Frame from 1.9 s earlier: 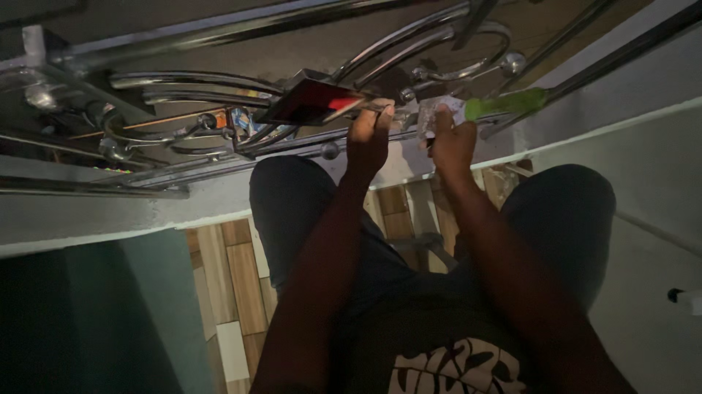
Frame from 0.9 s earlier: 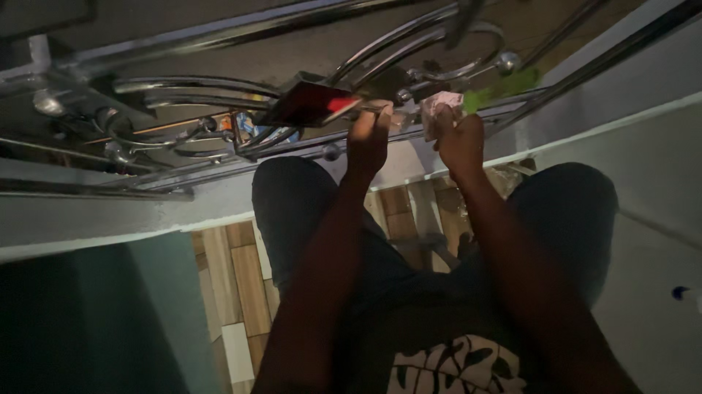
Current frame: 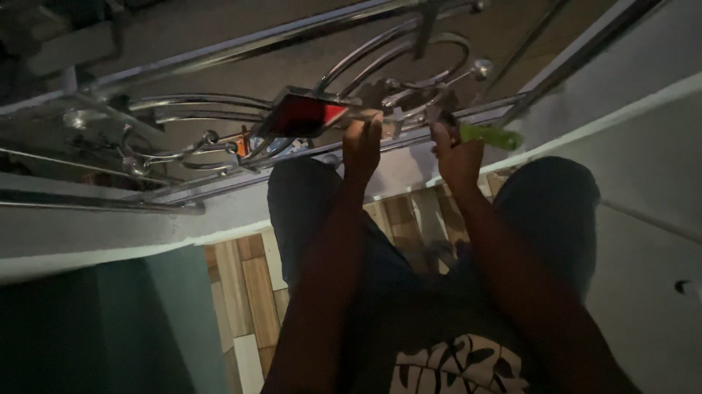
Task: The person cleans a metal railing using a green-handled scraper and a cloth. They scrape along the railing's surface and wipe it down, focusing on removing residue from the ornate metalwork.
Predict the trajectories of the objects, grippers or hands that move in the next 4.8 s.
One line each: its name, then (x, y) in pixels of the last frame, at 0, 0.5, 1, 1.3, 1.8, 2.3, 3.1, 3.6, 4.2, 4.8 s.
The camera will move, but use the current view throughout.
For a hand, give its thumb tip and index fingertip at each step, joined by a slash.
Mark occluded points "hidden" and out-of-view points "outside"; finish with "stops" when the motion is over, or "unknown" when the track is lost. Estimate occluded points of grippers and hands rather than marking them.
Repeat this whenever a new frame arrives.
green-handled metal scraper: (469, 131) (473, 127) (472, 106) (486, 118) (495, 116) (480, 121) (474, 104) (454, 105) (474, 113) (395, 143)
left hand: (379, 121)/(379, 115) (381, 118)/(385, 117) (378, 118)/(376, 113) (377, 116)/(376, 114) (382, 115)/(382, 113) (381, 110)/(386, 117) (385, 134)/(378, 131) (388, 109)/(385, 87) (393, 118)/(396, 96) (384, 107)/(390, 94)
right hand: (437, 128)/(439, 126) (433, 134)/(440, 135) (442, 118)/(453, 126) (451, 121)/(459, 121) (458, 123)/(463, 126) (445, 114)/(447, 122) (436, 103)/(438, 108) (420, 103)/(418, 117) (440, 111)/(444, 115) (402, 126)/(403, 95)

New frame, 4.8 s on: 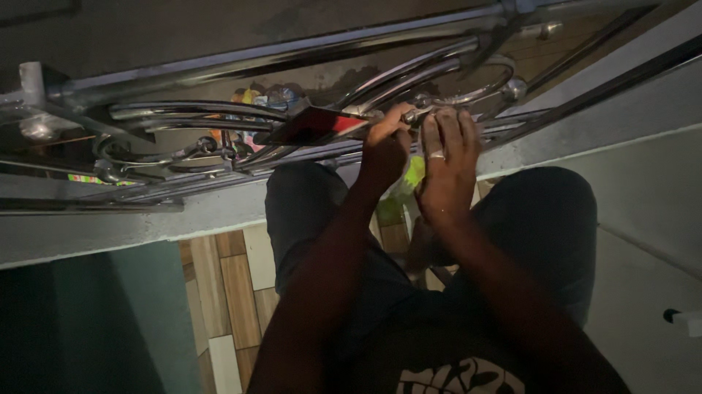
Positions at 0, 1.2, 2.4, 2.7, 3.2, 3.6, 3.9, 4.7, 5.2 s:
green-handled metal scraper: (416, 171) (415, 174) (414, 173) (420, 168) (443, 172) (445, 184) (509, 161) (514, 149) (532, 126)
left hand: (403, 126)/(412, 112) (393, 133)/(405, 117) (393, 134)/(402, 114) (395, 132)/(402, 115) (392, 131)/(401, 114) (391, 118)/(410, 113) (392, 117)/(410, 110) (396, 116)/(411, 110) (400, 120)/(410, 112)
right hand: (425, 152)/(431, 119) (423, 162)/(427, 118) (432, 165)/(423, 118) (429, 166)/(426, 120) (437, 152)/(443, 120) (444, 161)/(439, 138) (488, 138)/(493, 118) (484, 133)/(488, 117) (493, 124)/(495, 117)

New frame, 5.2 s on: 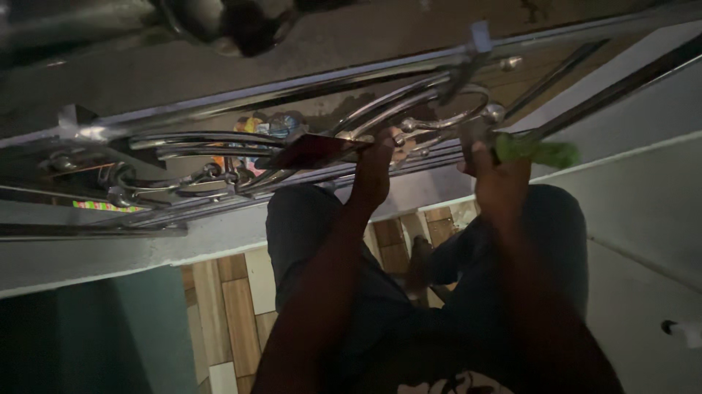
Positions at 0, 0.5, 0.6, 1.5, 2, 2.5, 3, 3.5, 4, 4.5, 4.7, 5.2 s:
green-handled metal scraper: (513, 148) (518, 135) (519, 136) (505, 153) (505, 150) (504, 169) (474, 167) (473, 156) (490, 162) (495, 166) (498, 161) (511, 135)
right hand: (477, 147)/(479, 140) (477, 140)/(475, 137) (479, 140)/(477, 136) (488, 148)/(479, 146) (484, 140)/(476, 138) (466, 159)/(469, 158) (435, 160)/(438, 162) (433, 161)/(435, 162) (453, 165)/(461, 165) (460, 162)/(464, 157) (471, 158)/(470, 158) (471, 140)/(471, 142)

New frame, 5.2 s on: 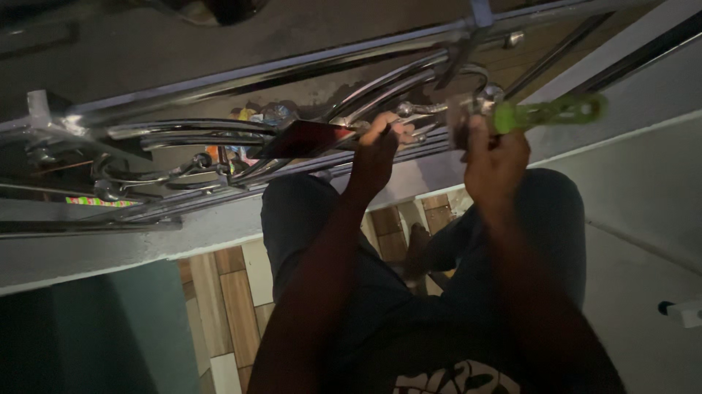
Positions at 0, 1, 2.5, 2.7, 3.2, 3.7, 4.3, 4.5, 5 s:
green-handled metal scraper: (516, 116) (496, 110) (502, 156) (530, 157) (570, 165) (575, 164) (582, 164) (574, 163) (554, 158)
left hand: (398, 127)/(405, 122) (398, 126)/(404, 125) (443, 178)/(448, 167) (472, 187)/(473, 168) (464, 174)/(464, 173) (451, 156)/(470, 159) (409, 151)/(414, 142) (399, 124)/(399, 114) (427, 125)/(427, 113)
right hand: (474, 123)/(474, 125) (465, 113)/(459, 118) (505, 167)/(489, 166) (518, 169)/(504, 159) (528, 174)/(534, 159) (530, 172)/(547, 154) (537, 168)/(550, 159) (531, 168)/(543, 156) (510, 165)/(520, 159)

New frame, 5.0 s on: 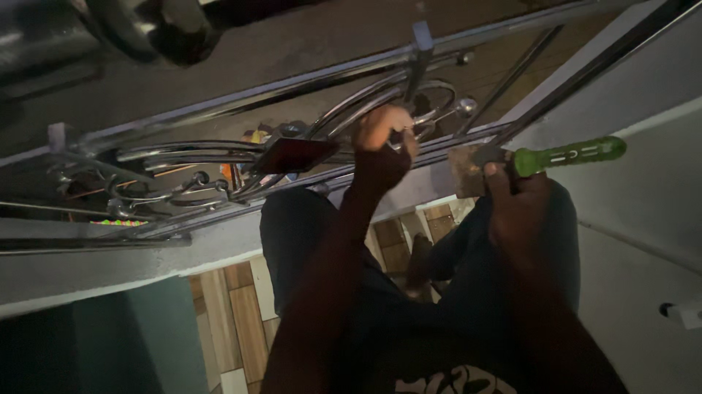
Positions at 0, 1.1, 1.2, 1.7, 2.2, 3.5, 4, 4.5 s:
green-handled metal scraper: (532, 162) (555, 159) (557, 158) (559, 161) (528, 139) hidden hidden hidden
left hand: (409, 137)/(409, 125) (440, 155)/(426, 104) (426, 159)/(420, 114) (413, 155)/(407, 120) (395, 130)/(395, 114) (406, 125)/(411, 110) (414, 123)/(415, 117) (413, 126)/(412, 111)
right hand: (491, 171)/(500, 165) (514, 163)/(527, 153) (518, 164)/(529, 154) (522, 168)/(532, 161) (501, 152)/(507, 142) (463, 13)/outside (443, 21)/outside (446, 21)/(459, 2)

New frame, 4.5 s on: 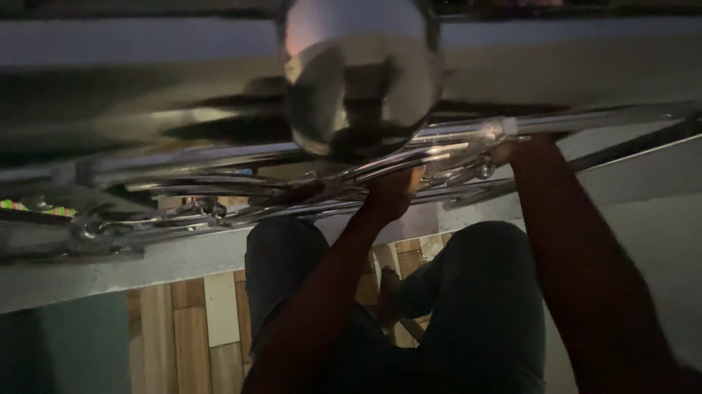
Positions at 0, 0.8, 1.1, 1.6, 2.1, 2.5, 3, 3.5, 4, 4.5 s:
green-handled metal scraper: hidden hidden hidden hidden (553, 176) (534, 229) (536, 229) (547, 235) (541, 238) (555, 243)
left hand: (416, 175)/(417, 159) (407, 181)/(416, 164) (421, 176)/(420, 172) (409, 180)/(415, 162) (410, 178)/(419, 167) (402, 180)/(413, 165) (400, 197)/(411, 177) (432, 217)/(435, 184) (449, 205)/(444, 163) (413, 203)/(393, 161)
right hand: (472, 89)/(485, 74) (457, 77)/(468, 67) (453, 77)/(463, 70) (478, 85)/(489, 83) (528, 190)/(531, 186) (511, 221)/(509, 208) (511, 220)/(512, 206) (522, 225)/(523, 212) (516, 229)/(516, 217) (529, 231)/(528, 216)

